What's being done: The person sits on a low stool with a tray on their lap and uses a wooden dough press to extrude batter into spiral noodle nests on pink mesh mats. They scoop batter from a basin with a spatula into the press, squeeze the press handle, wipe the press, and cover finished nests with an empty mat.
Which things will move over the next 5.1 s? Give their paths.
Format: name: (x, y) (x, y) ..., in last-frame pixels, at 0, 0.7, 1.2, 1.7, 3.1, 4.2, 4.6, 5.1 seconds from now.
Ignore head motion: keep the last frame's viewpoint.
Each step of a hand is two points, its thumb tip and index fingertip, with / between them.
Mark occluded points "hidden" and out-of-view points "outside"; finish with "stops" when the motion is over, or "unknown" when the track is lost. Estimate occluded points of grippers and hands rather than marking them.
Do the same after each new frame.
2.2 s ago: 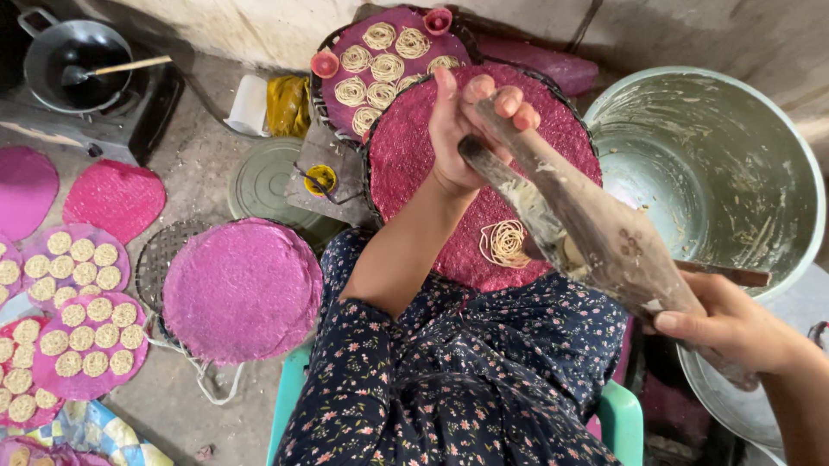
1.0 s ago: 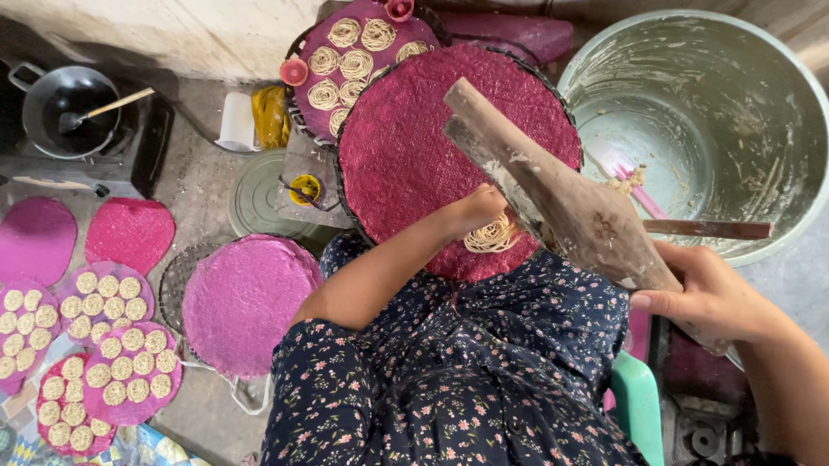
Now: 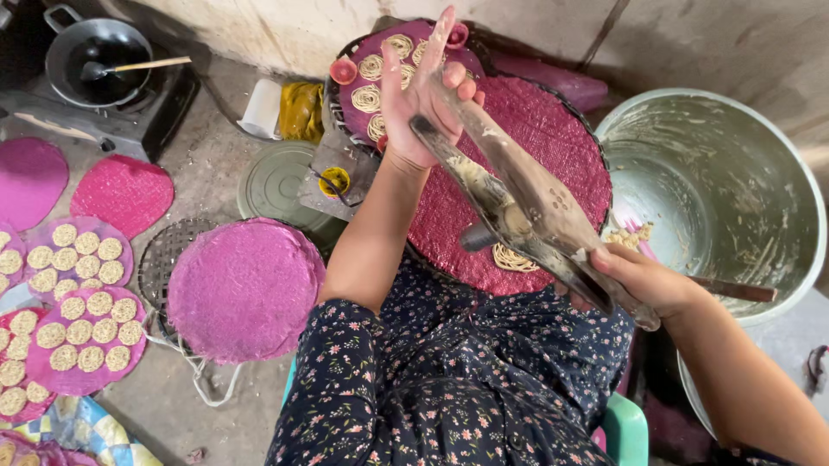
wooden press plunger half with white piston: (551, 205) (513, 205) (504, 211) (527, 226) (455, 148) (449, 176) (468, 170) (481, 153)
wooden press half with metal dough cylinder: (505, 217) (468, 213) (457, 212) (483, 226) (428, 167) (413, 186) (437, 185) (445, 159)
left hand: (377, 45)/(447, 10) (334, 60)/(387, 15) (315, 68)/(365, 27) (487, 186)/(504, 192) (297, 43)/(345, 3) (270, 65)/(318, 30) (408, 106)/(437, 113) (432, 150)/(443, 163)
right hand: (595, 255)/(563, 274) (568, 258)/(563, 265) (551, 263)/(545, 254) (580, 287)/(564, 284) (505, 178)/(502, 193) (501, 209)/(502, 193) (517, 212)/(513, 216) (520, 203)/(517, 199)

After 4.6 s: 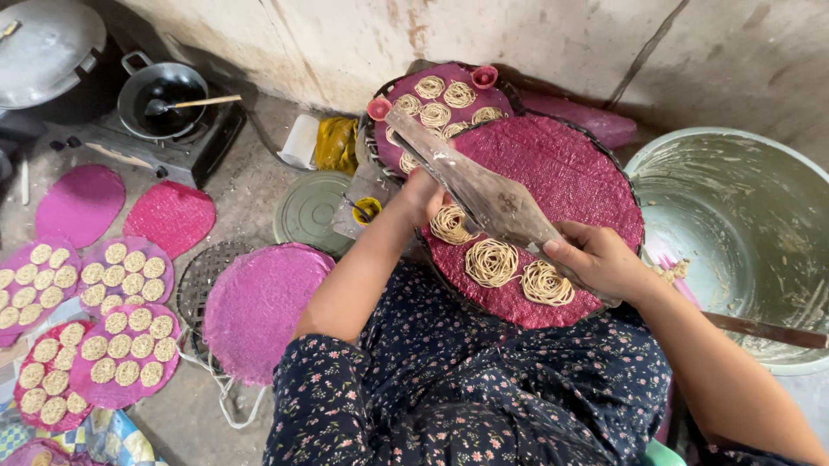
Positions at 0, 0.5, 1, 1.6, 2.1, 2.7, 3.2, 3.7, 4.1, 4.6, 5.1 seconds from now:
wooden press plunger half with white piston: (499, 203) (512, 188) (547, 176) (726, 287) outside (656, 236) (637, 243) (634, 244) (621, 285) (622, 300) (616, 305)
wooden press half with metal dough cylinder: (469, 217) (477, 193) (514, 179) (634, 314) (586, 246) (487, 193) (469, 201) (469, 201) (504, 204) (545, 227) (567, 228)
long brown wooden spatula: (758, 329) (758, 329) (758, 329) (758, 329) (758, 329) (758, 329) (758, 329) (758, 329) (736, 351) (735, 339) (704, 333)
left hand: (442, 143)/(469, 149) (463, 183)/(473, 195) (515, 205)/(519, 154) (613, 301)/(603, 284) (599, 280)/(621, 254) (533, 205)/(531, 170) (524, 218)/(521, 180) (524, 218)/(519, 184) (551, 238)/(558, 202) (566, 222)/(585, 229) (577, 206)/(604, 238)
right hand: (548, 245)/(544, 249) (551, 237)/(547, 233) (581, 241)/(565, 241) (676, 301)/(713, 252) outside (556, 280)/(554, 277) (560, 281)/(560, 280) (570, 281)/(564, 277) (686, 332)/(698, 338) (689, 322)/(694, 339) (638, 314)/(651, 323)

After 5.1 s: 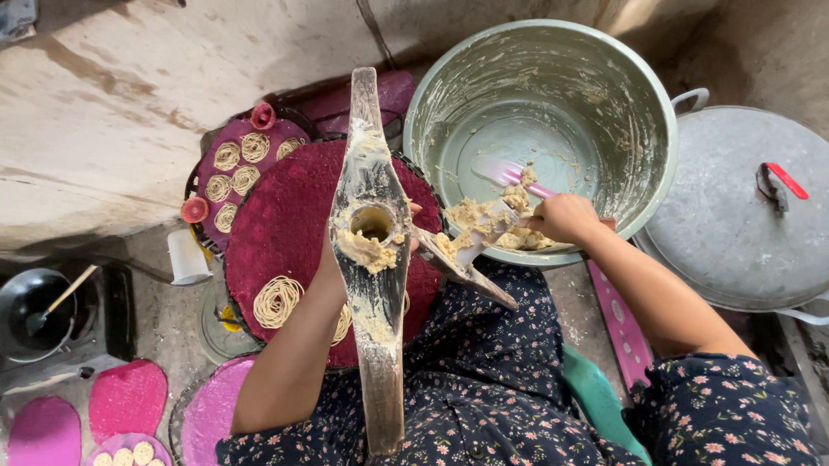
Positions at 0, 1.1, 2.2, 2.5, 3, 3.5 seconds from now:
wooden press plunger half with white piston: (456, 261) (461, 272) (476, 255) (476, 261) (470, 263) (480, 294)
wooden press half with metal dough cylinder: (372, 227) (455, 202) (477, 168) (473, 172) (456, 171) (481, 182)
long brown wooden spatula: (557, 223) (597, 150) (601, 92) (616, 118) (600, 166) (619, 125)
left hand: (364, 203)/(412, 210) (454, 206)/(449, 184) (467, 160)/(460, 152) (468, 159)/(468, 157) (457, 167)/(460, 157) (471, 179)/(466, 173)
right hand: (521, 226)/(540, 223) (620, 145)/(600, 151) (557, 119)/(560, 101) (584, 135)/(599, 116) (600, 174)/(611, 147) (553, 158)/(579, 142)

